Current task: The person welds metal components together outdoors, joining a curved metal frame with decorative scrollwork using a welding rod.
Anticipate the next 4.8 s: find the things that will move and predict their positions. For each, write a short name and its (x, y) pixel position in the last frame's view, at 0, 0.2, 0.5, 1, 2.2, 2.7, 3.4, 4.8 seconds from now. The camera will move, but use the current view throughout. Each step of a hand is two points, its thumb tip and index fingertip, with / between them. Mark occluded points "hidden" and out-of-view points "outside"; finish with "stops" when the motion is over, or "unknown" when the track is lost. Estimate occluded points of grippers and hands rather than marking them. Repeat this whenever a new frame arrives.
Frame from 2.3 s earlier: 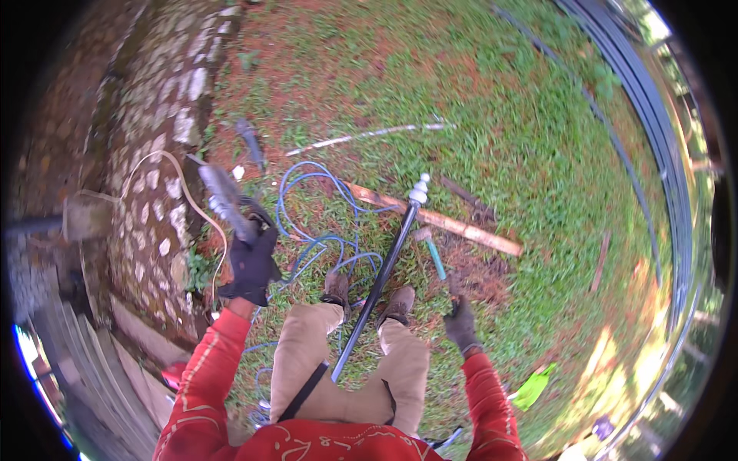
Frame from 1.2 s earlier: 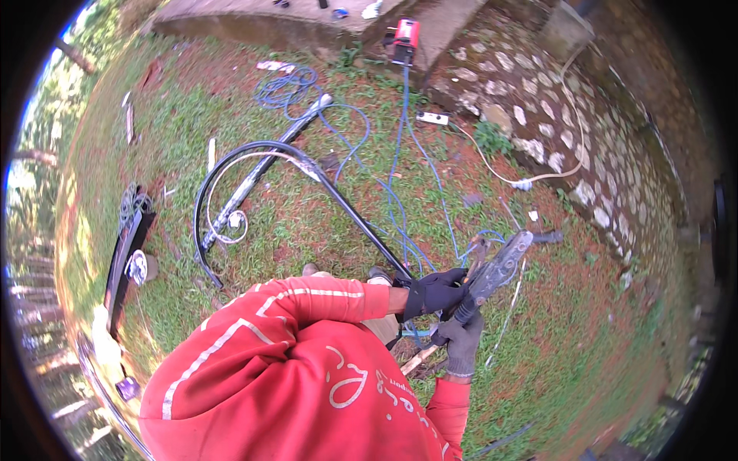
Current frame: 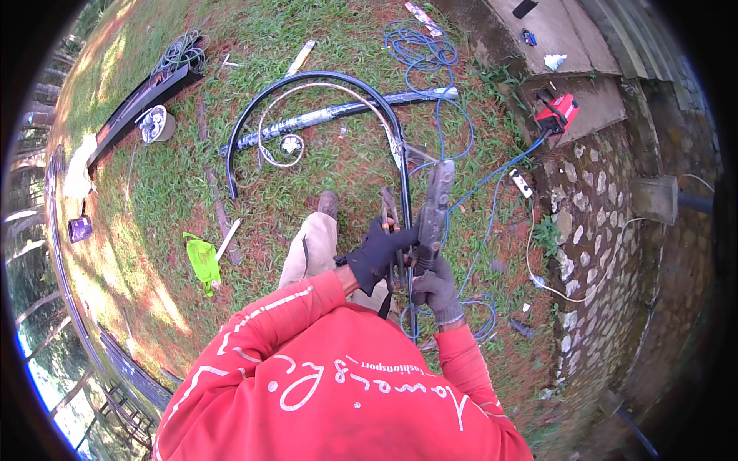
welding electrode holder: (434, 217) (448, 175) (464, 188) (446, 186) (428, 176) (428, 189) (415, 191) (420, 187)
pliers with black and orange handles: (390, 217) (355, 182) (320, 148) (371, 162) (392, 170) (404, 163) (360, 161) hidden
thin welding rod: hidden hidden hidden hidden hidden hidden (377, 160) (391, 175)
left hand: (412, 230)/(405, 225) (372, 189)/(362, 188) (332, 155)/(327, 155) (361, 171)/(368, 164) (378, 168)/(388, 167) (394, 165)/(399, 161) (353, 160)/(357, 160) (385, 186)/(385, 187)
right hand: (418, 283)/(411, 254) (423, 230)/(430, 206) (468, 223)/(476, 212) (446, 202)/(455, 197) (425, 192)/(435, 189) (417, 201)/(428, 198) stops

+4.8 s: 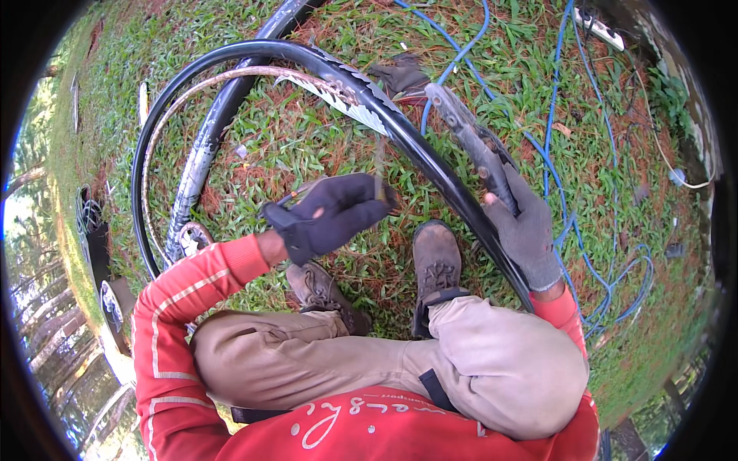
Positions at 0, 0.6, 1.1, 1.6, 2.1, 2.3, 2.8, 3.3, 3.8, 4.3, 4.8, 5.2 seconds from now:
thin welding rod: (379, 167) (509, 166) (513, 163) (508, 159) (505, 158) (509, 158) (507, 160) (505, 157) (522, 159) (512, 160) stops
left hand: (383, 210)/(387, 209) (502, 211)/(499, 216) (500, 206)/(488, 213) (500, 203)/(491, 208) (499, 203)/(486, 206) (500, 204)/(489, 208) (502, 203)/(491, 207) (498, 201)/(487, 206) (509, 203)/(499, 208) (503, 203)/(492, 208) (504, 204)/(494, 207) (497, 201)/(492, 204)
right hand: (493, 198)/(505, 167) (501, 227)/(509, 176) (499, 227)/(504, 177) (498, 225)/(497, 180) (497, 223)/(494, 181) (495, 223)/(496, 181) (496, 221)/(497, 181) (497, 219)/(496, 178) (501, 216)/(506, 174) (501, 221)/(503, 179) (502, 222)/(503, 182) (500, 223)/(497, 183)

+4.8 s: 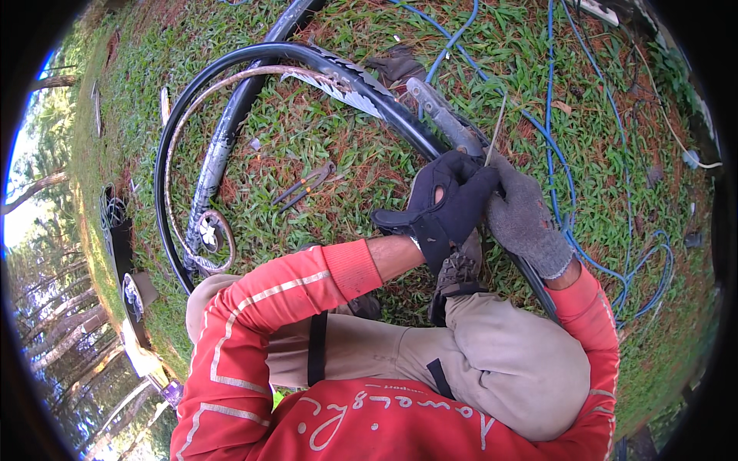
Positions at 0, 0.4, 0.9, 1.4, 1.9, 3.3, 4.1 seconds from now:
welding electrode holder: (447, 120) (450, 121) (427, 116) (444, 118) (435, 118) (433, 152) (446, 148)
thin welding rod: (496, 130) (497, 132) (477, 123) (494, 127) (485, 126) (513, 174) (527, 177)
left hand: (491, 173)/(483, 178) (485, 172)/(482, 177) (481, 170)/(474, 174) (488, 170)/(476, 177) (482, 176)/(481, 178) (496, 210)/(483, 212) (506, 212)/(494, 212)
right hand: (489, 190)/(489, 152) (486, 191)/(481, 152) (478, 184)/(476, 148) (486, 187)/(486, 148) (481, 184)/(479, 149) (481, 210)/(483, 162) (493, 202)/(493, 152)

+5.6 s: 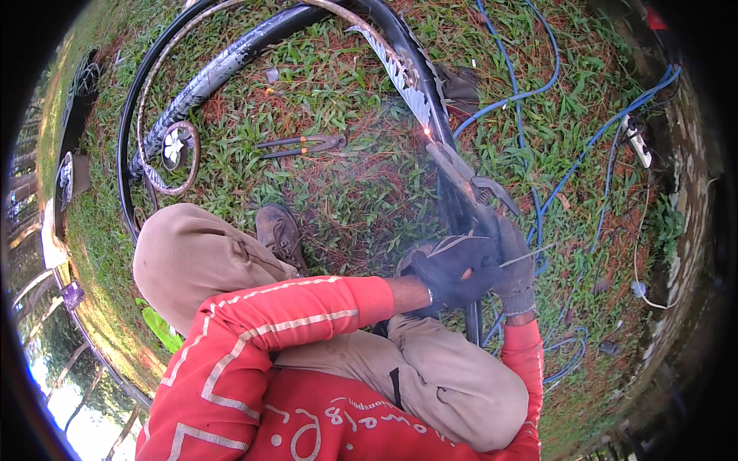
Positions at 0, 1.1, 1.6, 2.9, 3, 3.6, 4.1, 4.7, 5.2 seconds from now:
welding electrode holder: (464, 188) (466, 192) (464, 183) (501, 173) (524, 161) (493, 55) (456, 51) stops
thin welding rod: (527, 256) (530, 258) (528, 254) (543, 243) (555, 235) (533, 70) (488, 62) stops
left hand: (486, 274)/(475, 271) (499, 276)/(486, 269) (497, 272)/(483, 267) (511, 266)/(505, 260) (521, 261)/(513, 255) (538, 114)/(526, 130) (494, 96)/(484, 113) stops
right hand: (478, 250)/(503, 214) (482, 249)/(506, 214) (483, 244)/(502, 211) (496, 240)/(517, 209) (506, 234)/(524, 202) (526, 119)/(529, 100) (475, 114)/(491, 88) (471, 114)/(488, 84) (471, 118)/(488, 91)

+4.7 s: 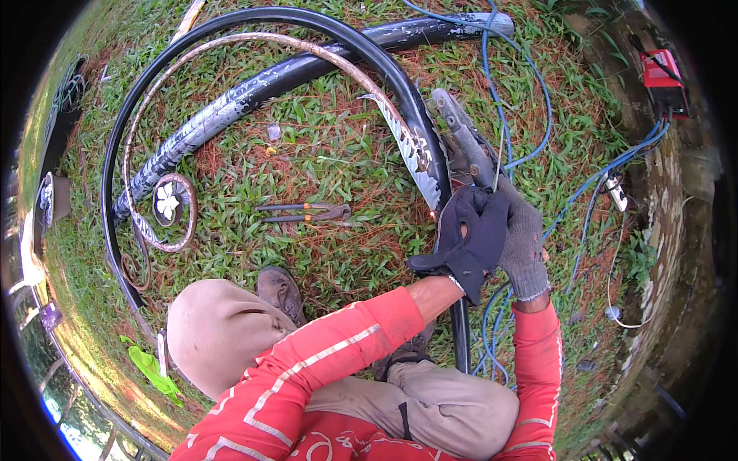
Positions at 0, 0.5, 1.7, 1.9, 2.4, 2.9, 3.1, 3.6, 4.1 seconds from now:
welding electrode holder: (467, 139) (463, 139) (470, 138) (463, 136) (458, 131) (420, 122) (419, 127) stops
thin welding rod: (499, 160) (495, 159) (500, 160) (495, 158) (494, 153) (463, 131) (454, 134) stops
left hand: (500, 195)/(492, 209) (496, 193)/(488, 209) (500, 193)/(493, 209) (498, 191)/(495, 216) (500, 186)/(491, 204) (474, 168)/(469, 189) (465, 166)/(466, 185) (460, 167)/(458, 190) (460, 169)/(459, 185)
right hand: (478, 207)/(494, 174) (476, 207)/(492, 177) (481, 205)/(499, 174) (475, 204)/(490, 173) (475, 205)/(490, 166) (455, 193)/(465, 154) (451, 195)/(463, 154) (442, 201)/(459, 154) (448, 196)/(460, 150)

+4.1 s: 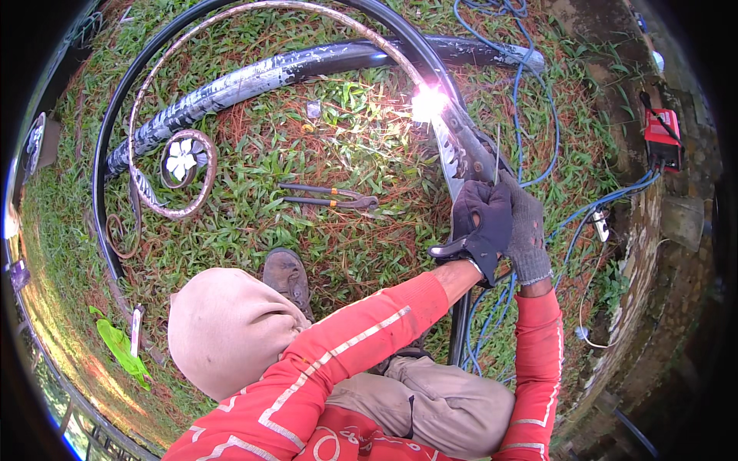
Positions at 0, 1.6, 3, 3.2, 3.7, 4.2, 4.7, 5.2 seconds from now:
welding electrode holder: (468, 141) (468, 140) (552, 152) (560, 131) (350, 71) (251, 115) (260, 153) (202, 216)
thin welding rod: (497, 154) (497, 154) (561, 192) (556, 173) (271, 79) (101, 171) (86, 217) (128, 241)
left hand: (499, 183)/(496, 197) (501, 183)/(495, 200) (533, 205)/(523, 218) (540, 205)/(530, 219) (313, 138)/(320, 154) (113, 193)/(122, 195) (93, 243)/(104, 239) (128, 265)/(135, 264)
right hand: (484, 204)/(500, 168) (484, 203)/(499, 170) (548, 218)/(551, 205) (556, 197)/(545, 181) (393, 104)/(369, 93) (292, 149)/(276, 146) (296, 222)/(295, 177) (226, 293)/(234, 250)

